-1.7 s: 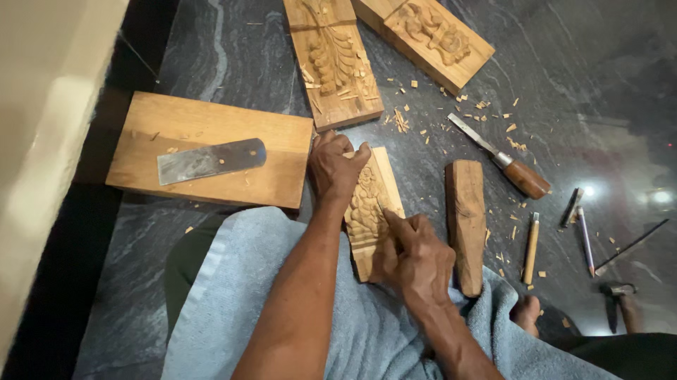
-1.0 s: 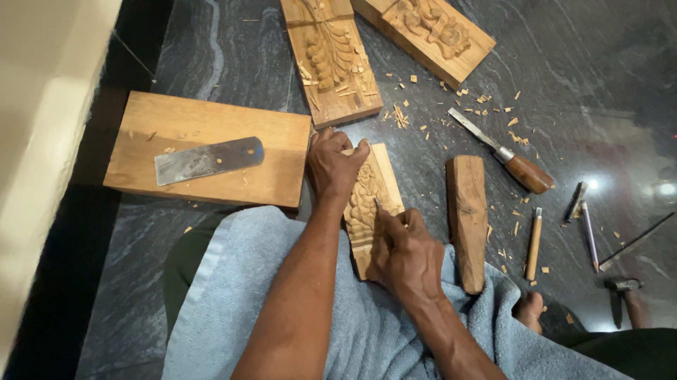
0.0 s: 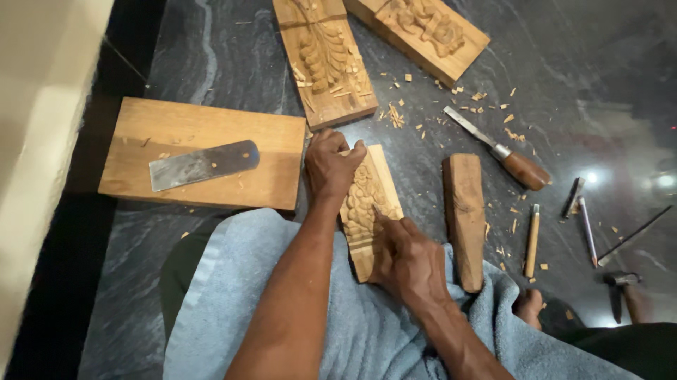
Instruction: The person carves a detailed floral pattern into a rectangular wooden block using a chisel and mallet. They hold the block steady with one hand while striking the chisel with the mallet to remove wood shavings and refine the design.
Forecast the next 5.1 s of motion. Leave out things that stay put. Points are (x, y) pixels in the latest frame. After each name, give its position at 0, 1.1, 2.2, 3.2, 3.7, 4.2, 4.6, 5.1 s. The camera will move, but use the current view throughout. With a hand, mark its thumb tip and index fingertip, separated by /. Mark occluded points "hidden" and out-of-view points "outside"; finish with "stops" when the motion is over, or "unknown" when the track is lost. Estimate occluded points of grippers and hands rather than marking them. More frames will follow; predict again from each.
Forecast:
small wooden-handled carving chisel: (377, 212) (379, 204) (375, 208) (375, 210) (374, 206) (370, 209) (366, 206) (366, 203)
right hand: (384, 241)/(378, 221) (394, 236)/(386, 219) (380, 235)/(376, 215) (383, 241)/(376, 219) (379, 233)/(375, 232) (375, 238)/(370, 215) (368, 236)/(365, 217) (365, 238)/(367, 218)

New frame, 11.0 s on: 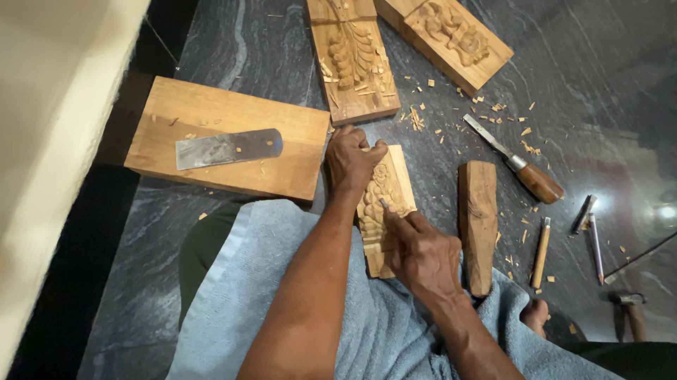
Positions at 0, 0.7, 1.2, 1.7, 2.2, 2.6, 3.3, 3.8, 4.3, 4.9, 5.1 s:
right hand: (394, 232)/(388, 212) (388, 240)/(384, 209) (389, 236)/(385, 212) (391, 236)/(384, 214) (383, 227)/(382, 219) (383, 237)/(384, 215) (372, 225)/(380, 222) (403, 225)/(398, 203) (389, 228)/(384, 211) (379, 229)/(383, 214) (375, 234)/(381, 223)

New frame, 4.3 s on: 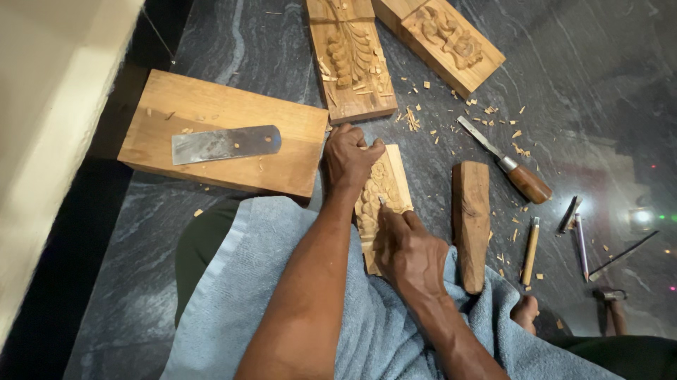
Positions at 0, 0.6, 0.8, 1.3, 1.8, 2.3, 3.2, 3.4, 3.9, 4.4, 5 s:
small wooden-handled carving chisel: (382, 203) (380, 206) (377, 204) (376, 202) (390, 201) (382, 205) (456, 209) (476, 203) (513, 175) (569, 176) (447, 182)
right hand: (387, 228)/(382, 212) (378, 230)/(381, 215) (373, 234)/(379, 223) (374, 234)/(375, 217) (397, 226)/(396, 207) (392, 230)/(384, 214) (462, 217)/(455, 203) (482, 218)/(477, 202) (521, 178)/(534, 154) (566, 175)/(587, 144) (442, 175)/(453, 164)

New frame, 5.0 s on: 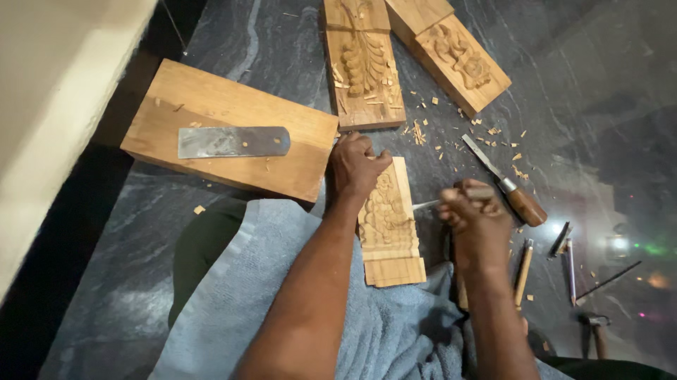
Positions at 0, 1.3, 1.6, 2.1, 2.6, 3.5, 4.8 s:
small wooden-handled carving chisel: (455, 199) (408, 173) (409, 172) (409, 174) (405, 173) (417, 179) (416, 179)
right hand: (451, 192)/(462, 183) (390, 185)/(407, 184) (390, 185)/(405, 185) (389, 185)/(406, 185) (387, 190)/(395, 192) (395, 189)/(406, 193) (393, 190)/(406, 197)

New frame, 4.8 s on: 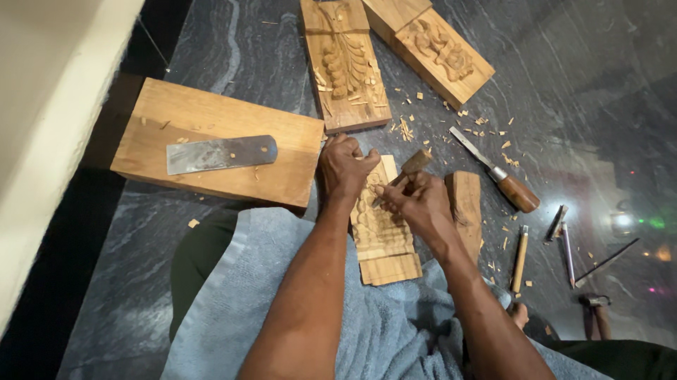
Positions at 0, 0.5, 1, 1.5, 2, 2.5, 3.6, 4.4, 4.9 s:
small wooden-handled carving chisel: (402, 176) (383, 182) (409, 178) (405, 176) (401, 180) (445, 192) (413, 177) (401, 178) (418, 179)
right hand: (380, 189)/(394, 195) (371, 196)/(388, 194) (386, 190)/(391, 197) (384, 192)/(397, 198) (376, 198)/(388, 206) (422, 193)/(419, 197) (395, 190)/(395, 192) (386, 199)/(388, 198) (400, 192)/(399, 190)

